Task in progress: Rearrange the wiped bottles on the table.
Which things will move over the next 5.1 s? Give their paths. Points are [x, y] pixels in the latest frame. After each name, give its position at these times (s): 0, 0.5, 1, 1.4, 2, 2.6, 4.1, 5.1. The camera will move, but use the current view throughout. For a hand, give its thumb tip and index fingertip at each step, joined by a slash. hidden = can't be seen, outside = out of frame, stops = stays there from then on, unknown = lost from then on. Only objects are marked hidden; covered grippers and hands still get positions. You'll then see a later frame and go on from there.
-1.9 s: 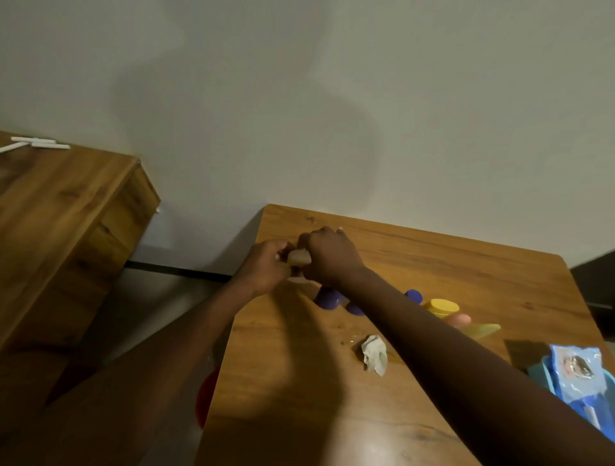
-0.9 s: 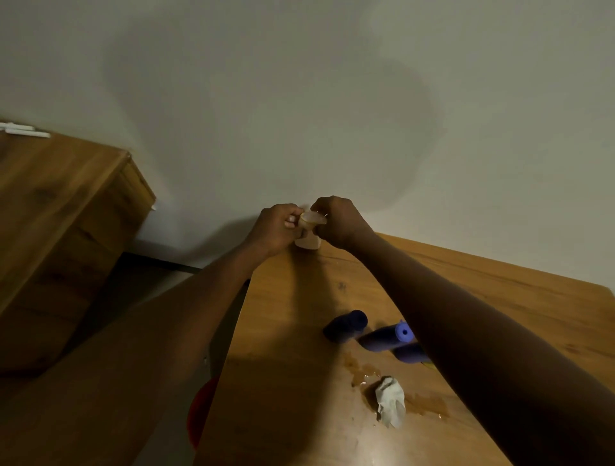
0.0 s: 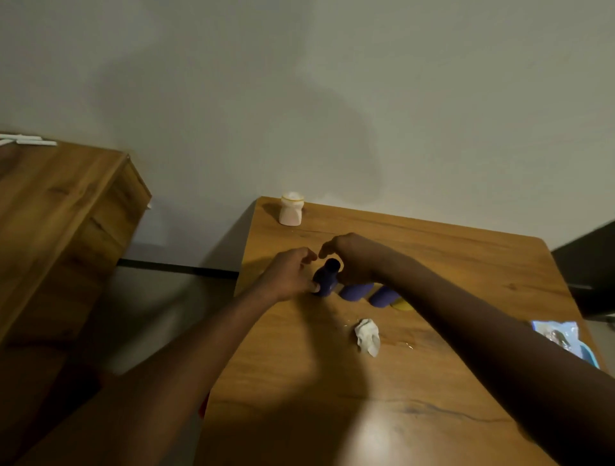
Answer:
wide blue bottle: [326, 278] [328, 270] [335, 212] stops
blue bottle with nozzle top: [356, 290] [356, 290] [356, 290] [356, 290] [356, 290] [360, 282] [364, 222] [364, 221]
left hand: [318, 287]/[315, 255] [330, 276]/[329, 261] [336, 217]/[329, 203] [333, 217]/[329, 205] [334, 219]/[328, 209] [360, 292]/[353, 265] [359, 226]/[357, 225] [384, 294]/[381, 269]
right hand: [338, 273]/[320, 252] [340, 269]/[329, 254] [346, 207]/[334, 188] [349, 209]/[337, 193] [352, 208]/[344, 186] [371, 287]/[353, 262] [372, 228]/[367, 197] [404, 286]/[388, 267]

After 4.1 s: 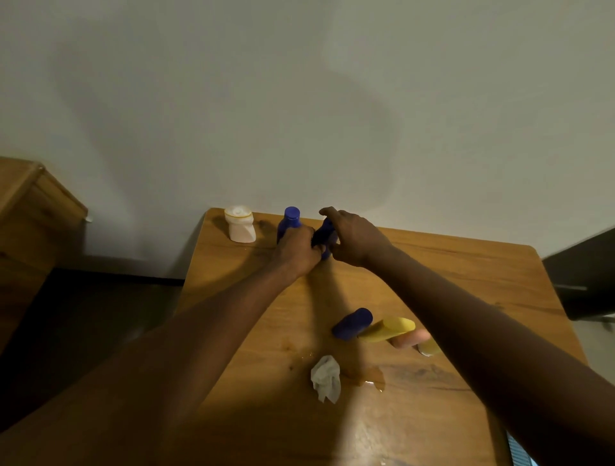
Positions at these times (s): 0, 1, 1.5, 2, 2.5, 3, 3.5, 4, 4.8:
slim blue bottle: [352, 324] [349, 320] [357, 264] [363, 243] stops
yellow bottle: [386, 330] [386, 330] [386, 330] [386, 330] [386, 330] [386, 330] [390, 330] [418, 265] [413, 252]
left hand: [317, 244]/[315, 242] [341, 330]/[340, 298] [357, 269]/[354, 259] [358, 245]/[358, 239] [361, 253]/[357, 245] [357, 299]/[367, 277] [386, 329]/[384, 323] [410, 263]/[409, 264] [406, 259]/[410, 256]
right hand: [330, 248]/[324, 210] [361, 325]/[344, 300] [365, 267]/[358, 245] [372, 241]/[367, 221] [376, 245]/[367, 220] [401, 313]/[379, 283] [400, 331]/[388, 312] [425, 266]/[417, 245] [427, 252]/[421, 232]

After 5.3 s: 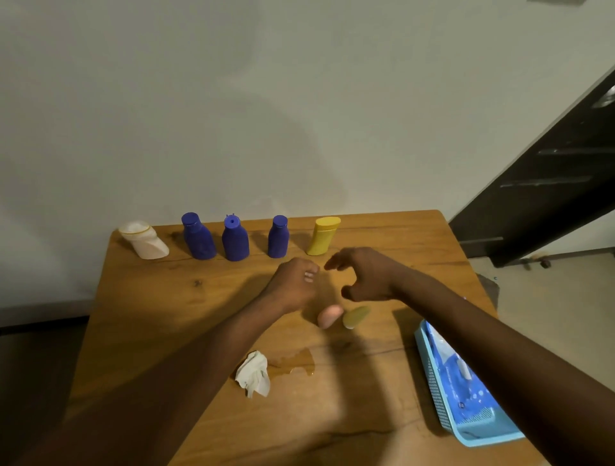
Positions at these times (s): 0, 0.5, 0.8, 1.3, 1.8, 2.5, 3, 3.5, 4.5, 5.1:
small pink tube: [330, 316] [327, 312] [343, 268] [356, 238] [354, 244] [350, 239] stops
pale yellow tube: [356, 317] [356, 317] [356, 317] [356, 317] [356, 317] [356, 317] [356, 317] [364, 299] [390, 237] [391, 237]
left hand: [308, 285]/[316, 268] [333, 319]/[329, 317] [353, 270]/[347, 276] [359, 245]/[360, 232] [348, 262]/[351, 236] [350, 265]/[354, 235] [336, 293]/[350, 277] [366, 309]/[366, 294] [385, 263]/[388, 239] [379, 266]/[383, 241]
right hand: [344, 293]/[329, 264] [338, 319]/[323, 308] [354, 275]/[341, 263] [366, 233]/[359, 219] [363, 241]/[357, 229] [361, 240]/[356, 219] [378, 290]/[360, 273] [377, 306]/[366, 294] [400, 241]/[394, 229] [402, 243]/[405, 214]

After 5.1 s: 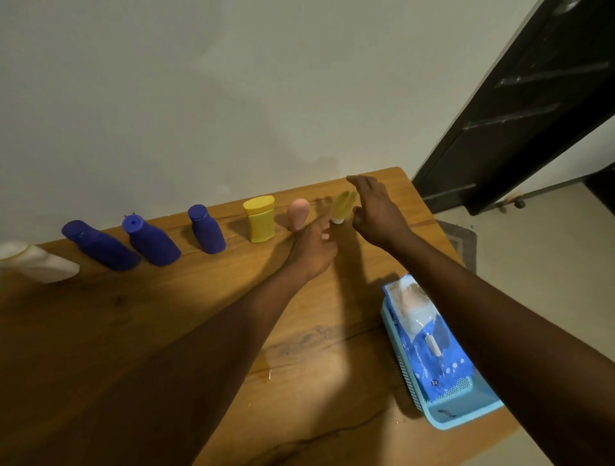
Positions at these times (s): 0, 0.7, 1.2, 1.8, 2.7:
crumpled white wipe: [206, 406] [206, 406] [193, 392] [148, 403] outside
left hand: [330, 243]/[333, 213] [235, 329]/[244, 308] [189, 408]/[188, 384] [138, 408]/[148, 390] outside
right hand: [352, 212]/[351, 177] [277, 348]/[263, 312] [196, 423]/[202, 380] [158, 407]/[148, 400] outside

